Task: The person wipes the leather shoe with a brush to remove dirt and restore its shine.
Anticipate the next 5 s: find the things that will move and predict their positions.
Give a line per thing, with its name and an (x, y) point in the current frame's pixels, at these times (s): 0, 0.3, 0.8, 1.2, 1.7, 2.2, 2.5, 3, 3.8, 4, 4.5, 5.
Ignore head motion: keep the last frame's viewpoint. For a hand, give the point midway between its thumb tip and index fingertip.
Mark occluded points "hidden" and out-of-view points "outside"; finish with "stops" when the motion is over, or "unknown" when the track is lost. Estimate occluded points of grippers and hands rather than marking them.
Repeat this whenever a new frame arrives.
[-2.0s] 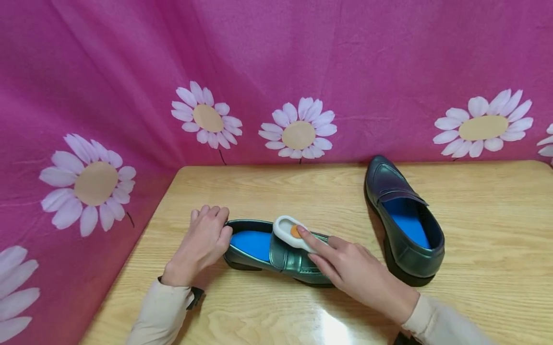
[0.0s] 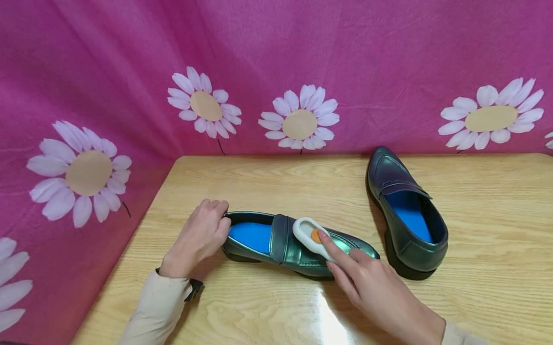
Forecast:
white shoe brush with orange button: (316, 238) (316, 224) (315, 218) (319, 237) (326, 264) (345, 240) (329, 268) (370, 259) (348, 265) (331, 268) (357, 251) (366, 243)
right hand: (324, 247) (323, 232) (323, 226) (326, 247) (335, 272) (350, 254) (337, 278) (375, 272) (355, 278) (336, 282) (360, 264) (370, 254)

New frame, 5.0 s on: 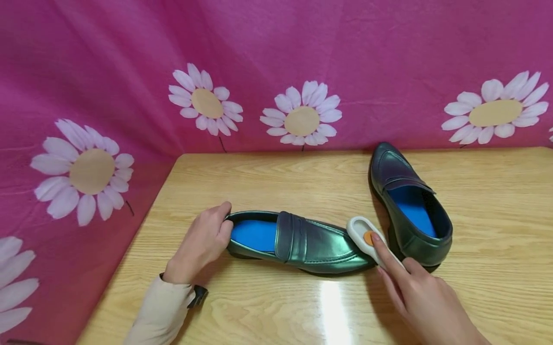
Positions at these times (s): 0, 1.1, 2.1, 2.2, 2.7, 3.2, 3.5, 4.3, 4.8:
dark green leather loafer: (300, 241) (298, 239) (293, 233) (289, 225) (284, 221) (290, 223) stops
white shoe brush with orange button: (370, 240) (361, 220) (361, 213) (365, 211) (366, 209) (335, 207) (320, 209) (322, 211) (314, 212)
left hand: (234, 219) (223, 234) (233, 245) (231, 243) (235, 249) (240, 255) stops
right hand: (374, 251) (365, 231) (368, 226) (369, 223) (367, 224) (339, 224) (330, 225) (330, 228) (325, 225)

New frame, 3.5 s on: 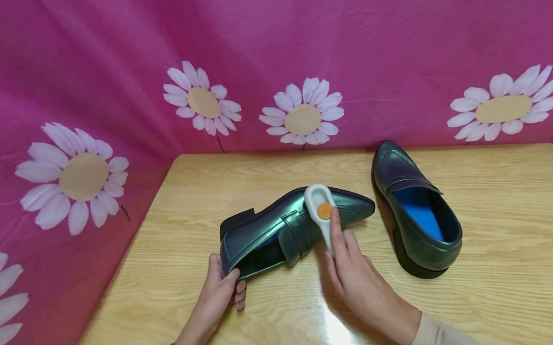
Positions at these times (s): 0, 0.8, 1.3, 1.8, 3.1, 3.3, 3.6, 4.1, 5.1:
white shoe brush with orange button: (323, 212) (326, 215) (317, 216) (333, 204) (305, 217) (296, 220) (297, 211) (298, 208) (256, 237)
right hand: (333, 229) (334, 232) (328, 229) (339, 220) (320, 233) (313, 236) (310, 229) (307, 228) (283, 246)

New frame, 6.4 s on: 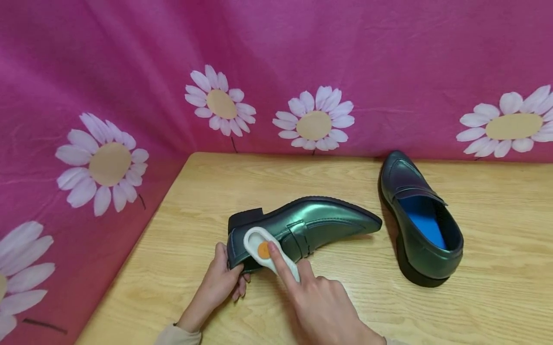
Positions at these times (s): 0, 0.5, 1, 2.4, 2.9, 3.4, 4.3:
white shoe brush with orange button: (265, 250) (254, 259) (253, 252) (236, 241) (227, 238) (231, 231) (241, 229)
right hand: (291, 260) (282, 267) (279, 261) (263, 246) (249, 246) (252, 241) (265, 236)

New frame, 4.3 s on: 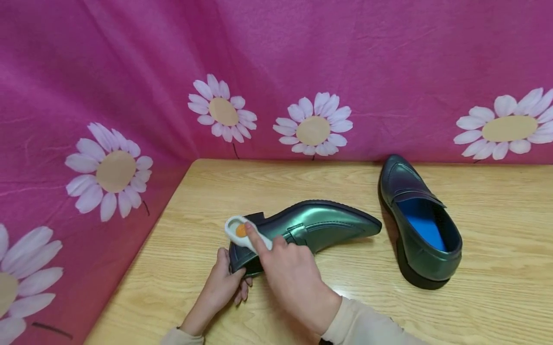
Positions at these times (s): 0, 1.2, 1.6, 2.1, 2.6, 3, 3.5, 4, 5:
dark green leather loafer: (300, 230) (300, 231) (299, 232) (299, 232) (298, 234) (300, 231) (300, 232) (302, 211) (249, 194)
white shoe brush with orange button: (243, 232) (277, 220) (254, 248) (282, 221) (298, 212) (271, 232) (343, 206) (419, 194) (498, 222)
left hand: (249, 256) (248, 256) (249, 257) (247, 257) (247, 258) (248, 258) (242, 258) (241, 221) (208, 213)
right hand: (266, 239) (297, 233) (284, 251) (301, 235) (312, 229) (295, 241) (361, 221) (431, 218) (512, 242)

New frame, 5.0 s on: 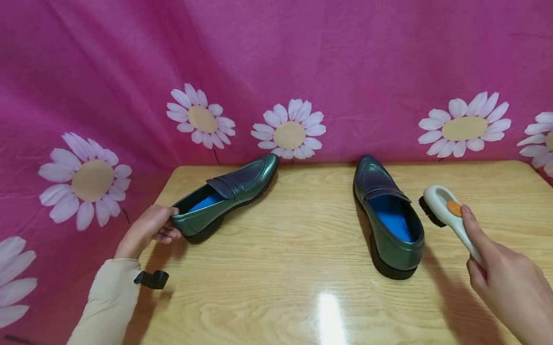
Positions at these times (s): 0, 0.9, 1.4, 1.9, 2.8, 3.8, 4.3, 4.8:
dark green leather loafer: (227, 197) (234, 196) (239, 198) stops
dark green leather loafer: (388, 216) (388, 216) (388, 216) (388, 216) (387, 208) (372, 234) (342, 240) (335, 237)
white shoe brush with orange button: (451, 213) (456, 218) (452, 219) (454, 220) (460, 222) (424, 227) (326, 239) (285, 245)
left hand: (189, 218) (191, 205) (196, 207) unknown
right hand: (463, 230) (468, 235) (465, 237) (465, 236) (470, 237) (427, 243) (339, 252) (296, 259)

